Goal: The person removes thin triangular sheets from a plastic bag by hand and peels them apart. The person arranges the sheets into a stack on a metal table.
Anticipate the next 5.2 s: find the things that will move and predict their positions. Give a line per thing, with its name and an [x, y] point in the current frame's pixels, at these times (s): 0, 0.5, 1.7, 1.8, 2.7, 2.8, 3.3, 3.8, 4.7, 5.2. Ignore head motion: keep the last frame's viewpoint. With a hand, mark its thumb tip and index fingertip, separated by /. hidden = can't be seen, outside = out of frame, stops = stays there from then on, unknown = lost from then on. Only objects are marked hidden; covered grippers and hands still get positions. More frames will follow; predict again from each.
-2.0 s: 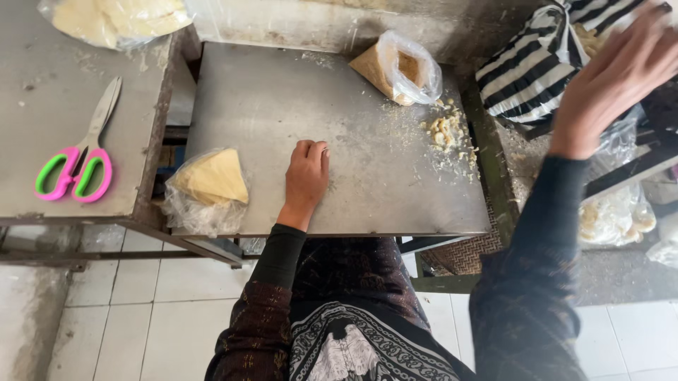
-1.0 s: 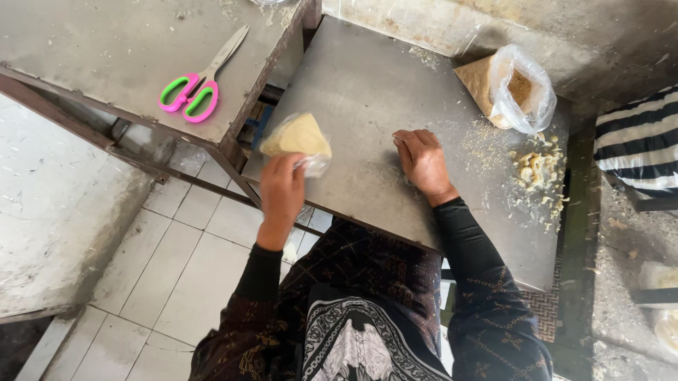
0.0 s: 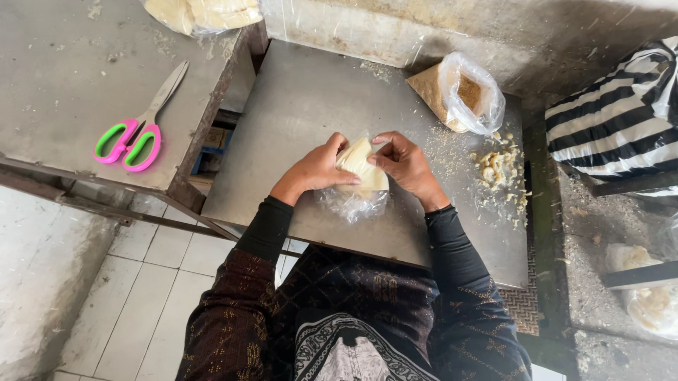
small clear plastic bag of triangular pastry sheets: [360, 175] [353, 139] [346, 144] [348, 147] [350, 152] [350, 155] [350, 165] stops
left hand: [358, 182]/[347, 147] [341, 131]/[336, 117] [315, 114]/[325, 106] [316, 114]/[326, 106] [321, 116]/[331, 121] [323, 118]/[333, 123] [328, 122]/[337, 129] [327, 122]/[335, 129] [330, 123]/[337, 135] [330, 124]/[338, 138]
right hand: [372, 157]/[373, 140] [403, 140]/[402, 135] [427, 141]/[399, 131] [416, 153]/[391, 142] [387, 150]/[380, 129] [390, 147]/[380, 138] [365, 167]/[358, 147] [366, 165]/[368, 141] [366, 165]/[360, 150] [363, 166]/[356, 148]

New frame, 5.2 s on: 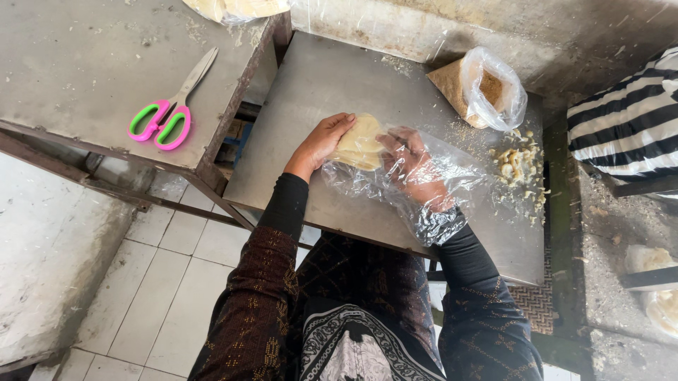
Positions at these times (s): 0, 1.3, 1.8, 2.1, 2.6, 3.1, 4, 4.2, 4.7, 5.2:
small clear plastic bag of triangular pastry sheets: [371, 159] [358, 136] [328, 100] [369, 138] [369, 143] [280, 168] [274, 171] stops
bunch of triangular pastry sheets: hidden [415, 132] [483, 108] [408, 128] [407, 132] [404, 142] [417, 122] [413, 123] [403, 132] [401, 140]
left hand: [353, 116]/[359, 131] [345, 118]/[345, 111] [309, 94]/[303, 87] [361, 128]/[367, 115] [364, 134]/[368, 124] [286, 152]/[279, 136] [405, 134]/[409, 119] [399, 131]/[405, 124] [388, 125]/[397, 131] [391, 129]/[399, 134]
right hand: [384, 156]/[380, 138] [432, 135]/[433, 122] [498, 121]/[506, 118] [418, 136]/[422, 128] [417, 137]/[418, 130] [426, 136]/[429, 126] [446, 134]/[441, 120] [424, 140]/[431, 125] [400, 148]/[417, 127] [414, 144]/[415, 136]

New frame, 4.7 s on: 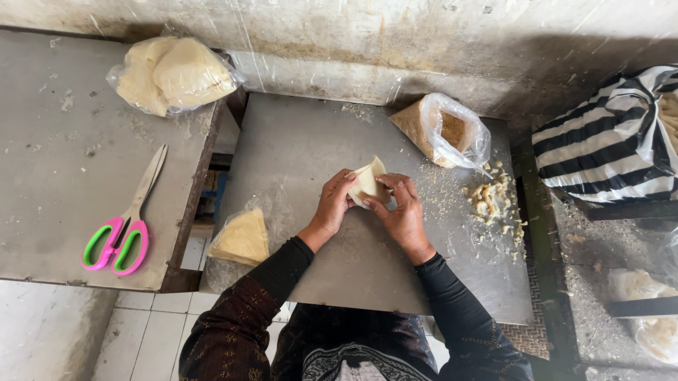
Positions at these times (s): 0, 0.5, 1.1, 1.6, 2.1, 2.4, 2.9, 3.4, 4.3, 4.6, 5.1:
bunch of triangular pastry sheets: [368, 182] [367, 189] [369, 188] [367, 189] [354, 174] [336, 159] [330, 156] [329, 155] [327, 153] [331, 156] [345, 166]
thin triangular pastry sheet: hidden hidden hidden hidden [376, 163] [386, 105] [347, 114] [344, 116] [340, 124] stops
left hand: [352, 176]/[362, 180] [356, 179]/[365, 182] [369, 189]/[370, 186] [376, 192]/[367, 184] [350, 171]/[346, 170] [325, 158]/[324, 157] [318, 155]/[316, 155] [315, 155]/[314, 155] [320, 154]/[321, 149] [334, 156]/[330, 150] [353, 166]/[346, 158]
right hand: [367, 200]/[380, 178] [382, 192]/[381, 183] [382, 193]/[382, 183] [387, 189]/[386, 185] [386, 168]/[382, 167] [387, 109]/[387, 108] [347, 141]/[346, 126] [345, 145]/[342, 129] [328, 158]/[327, 137] [344, 155]/[342, 143] [361, 168]/[360, 158]

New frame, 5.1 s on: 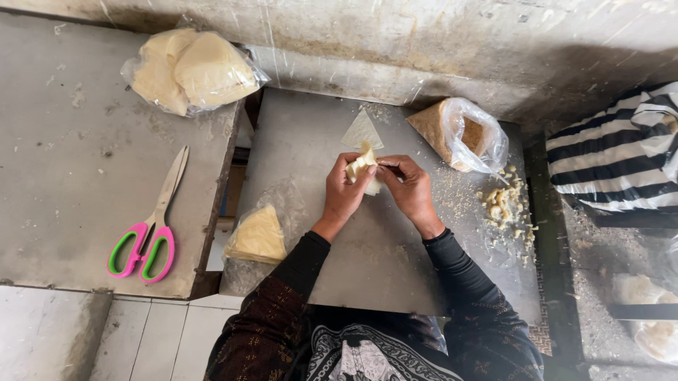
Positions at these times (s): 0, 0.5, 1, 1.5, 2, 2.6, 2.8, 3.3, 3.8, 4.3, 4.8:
bunch of triangular pastry sheets: [363, 167] [364, 165] [362, 163] [364, 166] [362, 170] [345, 162] [340, 156] [331, 152] [331, 155] [340, 156] [345, 161]
thin triangular pastry sheet: hidden hidden hidden hidden [379, 157] [379, 135] [383, 130] [361, 127] stops
left hand: [373, 168]/[365, 159] [375, 169]/[365, 161] [374, 169]/[362, 160] [376, 168]/[365, 162] [364, 161]/[358, 160] [336, 148]/[333, 151] [325, 145]/[322, 147] [315, 143]/[313, 145] [316, 144]/[314, 147] [327, 146]/[324, 149] [333, 150]/[335, 152]
right hand: [380, 170]/[379, 160] [382, 165]/[380, 160] [379, 170]/[379, 162] [384, 165]/[383, 162] [383, 165]/[383, 158] [406, 132]/[404, 132] [414, 123]/[409, 122] [371, 127]/[369, 125] [355, 145]/[353, 138] [368, 140]/[368, 127] [350, 165]/[354, 151]

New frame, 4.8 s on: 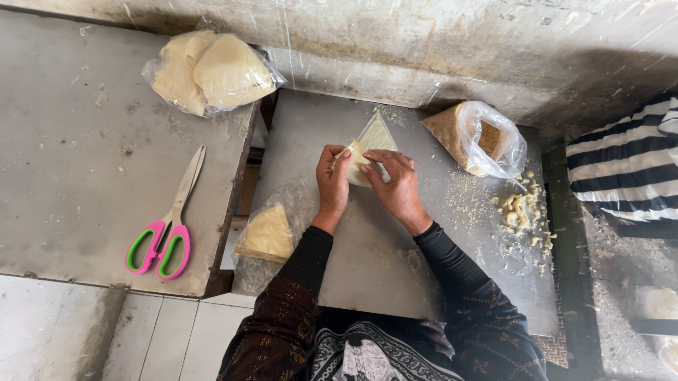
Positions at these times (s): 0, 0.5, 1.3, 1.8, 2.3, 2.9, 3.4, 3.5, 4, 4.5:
bunch of triangular pastry sheets: [359, 164] [360, 163] [370, 170] [369, 171] [370, 173] [370, 170] [370, 174] [370, 173] [353, 161] [353, 161]
thin triangular pastry sheet: hidden hidden hidden hidden hidden hidden hidden hidden [401, 131] [377, 133]
left hand: [346, 153]/[348, 155] [364, 157]/[357, 154] [364, 161]/[367, 156] [364, 161]/[368, 160] [359, 155]/[359, 160] [363, 155]/[361, 159] [365, 158]/[362, 160] [361, 157]/[359, 159] [334, 148]/[335, 154] [335, 149]/[335, 155]
right hand: [364, 168]/[368, 154] [377, 160]/[374, 155] [380, 163]/[375, 147] [376, 166]/[375, 154] [383, 165]/[382, 159] [380, 161]/[388, 142] [383, 158]/[380, 155] [389, 154]/[385, 152] [399, 139]/[398, 137] [380, 156]/[376, 148]

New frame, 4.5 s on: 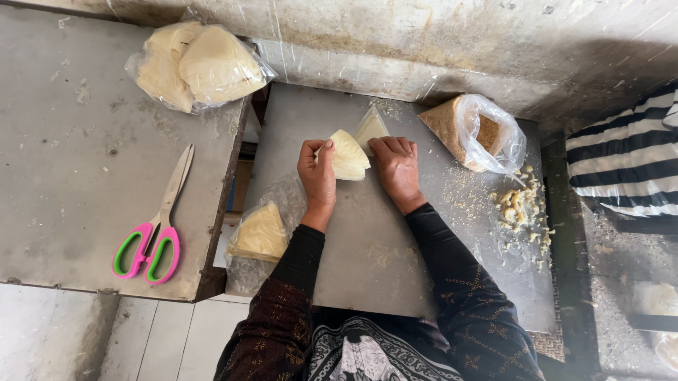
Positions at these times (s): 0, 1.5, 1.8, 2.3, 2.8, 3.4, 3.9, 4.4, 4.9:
bunch of triangular pastry sheets: [347, 156] [358, 160] [358, 160] [362, 160] [364, 162] [367, 162] stops
left hand: [329, 143]/[330, 150] [358, 152]/[348, 141] [359, 154]/[351, 145] [363, 155]/[357, 148] [365, 153]/[361, 148] [359, 155]/[361, 146] stops
right hand: [375, 150]/[371, 142] [373, 153]/[374, 148] [371, 156]/[370, 149] [378, 152]/[374, 149] [376, 152]/[374, 153] [378, 151]/[373, 150] [371, 155]/[370, 149] [376, 154]/[375, 149] [386, 145]/[384, 136]

